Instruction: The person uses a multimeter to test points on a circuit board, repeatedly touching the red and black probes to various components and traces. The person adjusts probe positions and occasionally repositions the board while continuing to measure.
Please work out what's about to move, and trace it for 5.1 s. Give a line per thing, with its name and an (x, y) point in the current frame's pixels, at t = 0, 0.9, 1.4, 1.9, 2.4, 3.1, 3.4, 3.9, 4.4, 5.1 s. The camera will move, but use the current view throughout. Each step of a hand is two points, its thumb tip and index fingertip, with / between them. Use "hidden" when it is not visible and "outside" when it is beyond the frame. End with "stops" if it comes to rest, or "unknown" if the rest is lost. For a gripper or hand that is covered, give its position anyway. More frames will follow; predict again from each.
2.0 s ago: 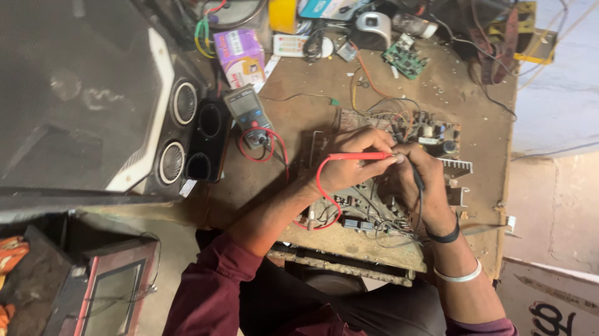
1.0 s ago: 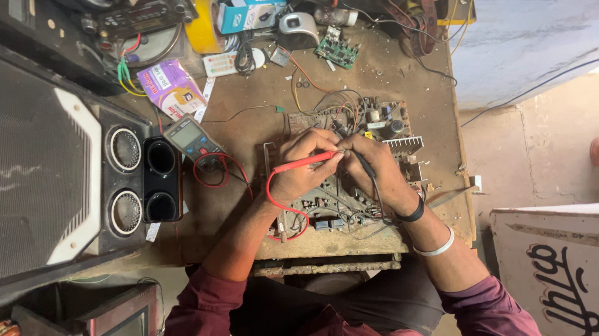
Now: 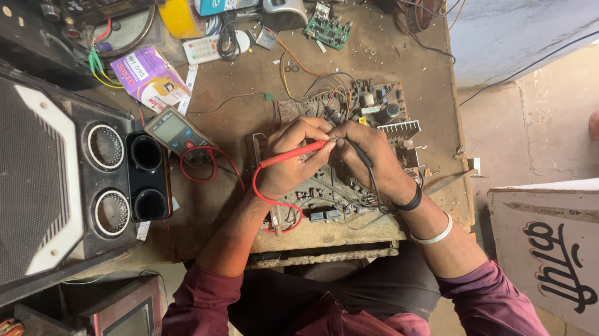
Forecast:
red multimeter probe: (294, 153) (282, 140) (283, 142) (286, 146) stops
right hand: (343, 144)/(334, 139) (338, 138)/(341, 135) (340, 139)/(344, 138) (341, 143)/(347, 143) (340, 143)/(347, 143) (337, 145)/(346, 144) (338, 144)/(346, 144) stops

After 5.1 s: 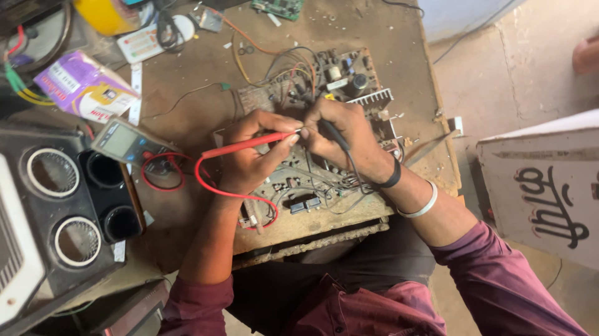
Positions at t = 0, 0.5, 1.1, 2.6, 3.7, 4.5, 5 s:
red multimeter probe: (247, 145) (247, 146) (249, 145) (209, 119) (197, 128) (256, 163) (231, 151)
black multimeter probe: (332, 132) (332, 134) (329, 132) (300, 149) (300, 146) (331, 120) (323, 134)
thin wire with green connector: (180, 99) (180, 99) (180, 99) (180, 99) hidden (297, 116) (292, 124)
left hand: (292, 137)/(288, 130) (292, 138)/(287, 132) (290, 138)/(284, 132) (240, 120)/(233, 117) (222, 108)/(235, 111) (263, 152)/(282, 128) (270, 132)/(266, 118)
right hand: (305, 133)/(316, 130) (305, 136)/(317, 132) (304, 132)/(310, 129) (289, 155)/(285, 144) (285, 152)/(284, 138) (304, 113)/(301, 100) (291, 128)/(300, 129)

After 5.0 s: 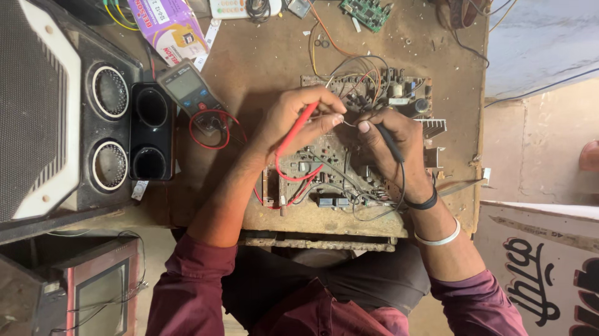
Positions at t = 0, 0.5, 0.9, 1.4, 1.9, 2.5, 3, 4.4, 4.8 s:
red multimeter probe: (298, 126) (299, 128) (314, 137) (310, 140) (294, 118) (301, 125) (321, 147) (325, 162) (327, 156)
black multimeter probe: (388, 141) (396, 137) (371, 160) (389, 145) (377, 156) (404, 134) (390, 136) (373, 145) (385, 133)
thin wire with green connector: (349, 123) (354, 122) (345, 130) (355, 125) (336, 123) (354, 124) (353, 145) (356, 135) (359, 132)
left hand: (341, 122)/(343, 108) (345, 125)/(339, 115) (350, 116)/(344, 114) (356, 130)/(346, 122) (328, 89)/(324, 98) (338, 103)/(340, 101) (350, 136)/(348, 130) (348, 138)/(344, 135) (352, 135)/(349, 128)
right hand: (361, 125)/(366, 129) (370, 120)/(373, 124) (338, 153)/(341, 148) (361, 126)/(369, 126) (350, 145)/(359, 143) (365, 146)/(388, 110) (357, 134)/(380, 121) (356, 136)/(368, 126) (359, 135)/(385, 120)

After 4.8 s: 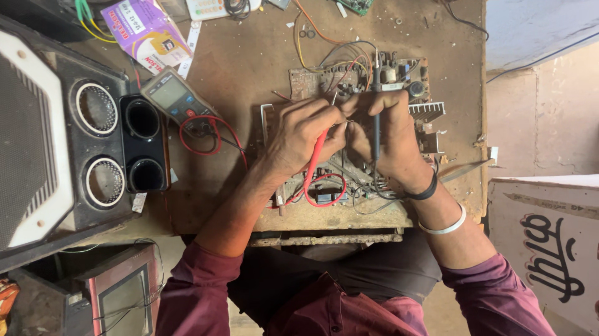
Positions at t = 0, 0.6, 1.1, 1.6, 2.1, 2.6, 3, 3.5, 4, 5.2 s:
red multimeter probe: (317, 151) (317, 153) (317, 158) (308, 158) (292, 137) (302, 143) (293, 137) (275, 118) (276, 123) (304, 177)
black multimeter probe: (376, 121) (375, 123) (379, 125) (389, 129) (393, 110) (386, 123) (401, 110) (385, 123) (413, 99) (399, 109)
thin wire with green connector: (348, 123) (346, 135) (347, 141) (347, 152) (340, 136) (343, 139) (340, 130) (330, 96) (342, 92) (316, 86)
left hand: (342, 127)/(337, 120) (342, 128)/(335, 123) (347, 134)/(339, 130) (347, 143)/(349, 140) (336, 119)/(340, 119) (346, 128)/(341, 125) (337, 116)/(340, 116) (306, 82)/(311, 78) (308, 85)/(311, 82) (349, 144)/(351, 114)
right hand: (349, 126)/(374, 108) (347, 123)/(373, 119) (356, 121)/(379, 114) (358, 133)/(376, 112) (360, 115)/(386, 102) (353, 117)/(382, 109) (372, 97)/(395, 92) (355, 113)/(370, 107) (379, 94)/(403, 82) (368, 107)/(386, 96)

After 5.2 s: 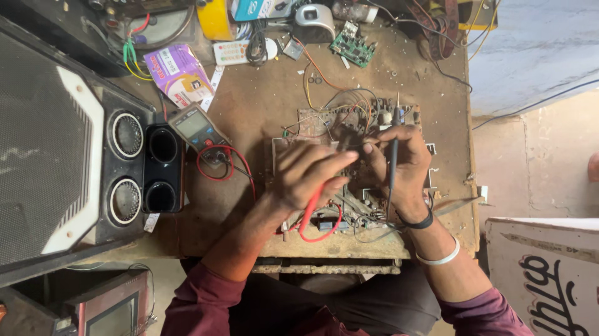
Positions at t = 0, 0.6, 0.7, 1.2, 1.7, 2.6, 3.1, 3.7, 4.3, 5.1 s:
red multimeter probe: (312, 203) (308, 172) (304, 169) (312, 172) (315, 178) (272, 161) (307, 165) (291, 165) (307, 162) (313, 171)
black multimeter probe: (395, 147) (381, 161) (367, 165) (380, 132) (357, 136) (386, 146) (383, 151) (363, 163) (385, 155) (354, 160)
thin wire with green connector: (323, 126) (306, 91) (299, 91) (305, 92) (308, 97) (334, 110) (361, 155) (347, 153) (362, 156) (340, 159)
left hand: (352, 176)/(354, 150) (329, 138)/(327, 132) (325, 134)/(323, 127) (334, 139)/(332, 129) (337, 147)/(338, 133) (298, 131)/(297, 111) (332, 137)/(328, 102) (326, 134)/(322, 130) (336, 141)/(333, 127) (339, 149)/(343, 111)
right hand: (367, 145)/(384, 136) (385, 158)/(375, 128) (384, 166)/(367, 144) (388, 134)/(366, 119) (356, 142)/(349, 134) (385, 139)/(376, 161) (383, 146)/(377, 167) (358, 161)/(358, 166) (387, 151)/(379, 171) (348, 158)/(342, 163)

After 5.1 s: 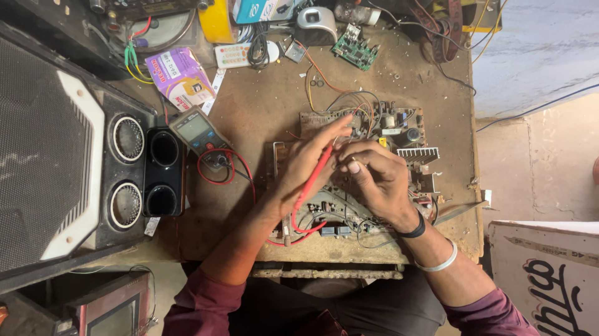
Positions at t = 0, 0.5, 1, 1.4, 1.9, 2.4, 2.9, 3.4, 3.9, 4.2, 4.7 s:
red multimeter probe: (315, 174) (296, 164) (277, 160) (292, 144) (289, 147) (288, 149) (288, 149) (285, 139) (285, 139) (281, 141) (301, 150)
black multimeter probe: (356, 163) (349, 174) (351, 171) (358, 171) (353, 176) (351, 177) (348, 176) (346, 171) (354, 166) (377, 146) (382, 137)
thin wire with green connector: (343, 162) (334, 172) (334, 169) (343, 171) (340, 173) (339, 174) (336, 173) (338, 154) (340, 157) (344, 146) (360, 164)
left hand: (341, 151)/(346, 114) (338, 152)/(335, 145) (323, 135)/(306, 134) (330, 148)/(336, 136) (332, 155)/(333, 146) (331, 156)/(332, 150) (337, 157)/(329, 133) (331, 151)/(326, 125) (330, 153)/(328, 129) (327, 157)/(327, 133) (340, 183)/(346, 164)
right hand: (350, 161)/(345, 166) (344, 170)/(342, 168) (348, 168)/(346, 167) (351, 169)/(352, 170) (349, 174)/(347, 173) (345, 175)/(344, 174) (342, 174)/(341, 173) (342, 170)/(342, 168) (349, 165)/(347, 164) (371, 144)/(362, 151) (378, 136)/(369, 142)

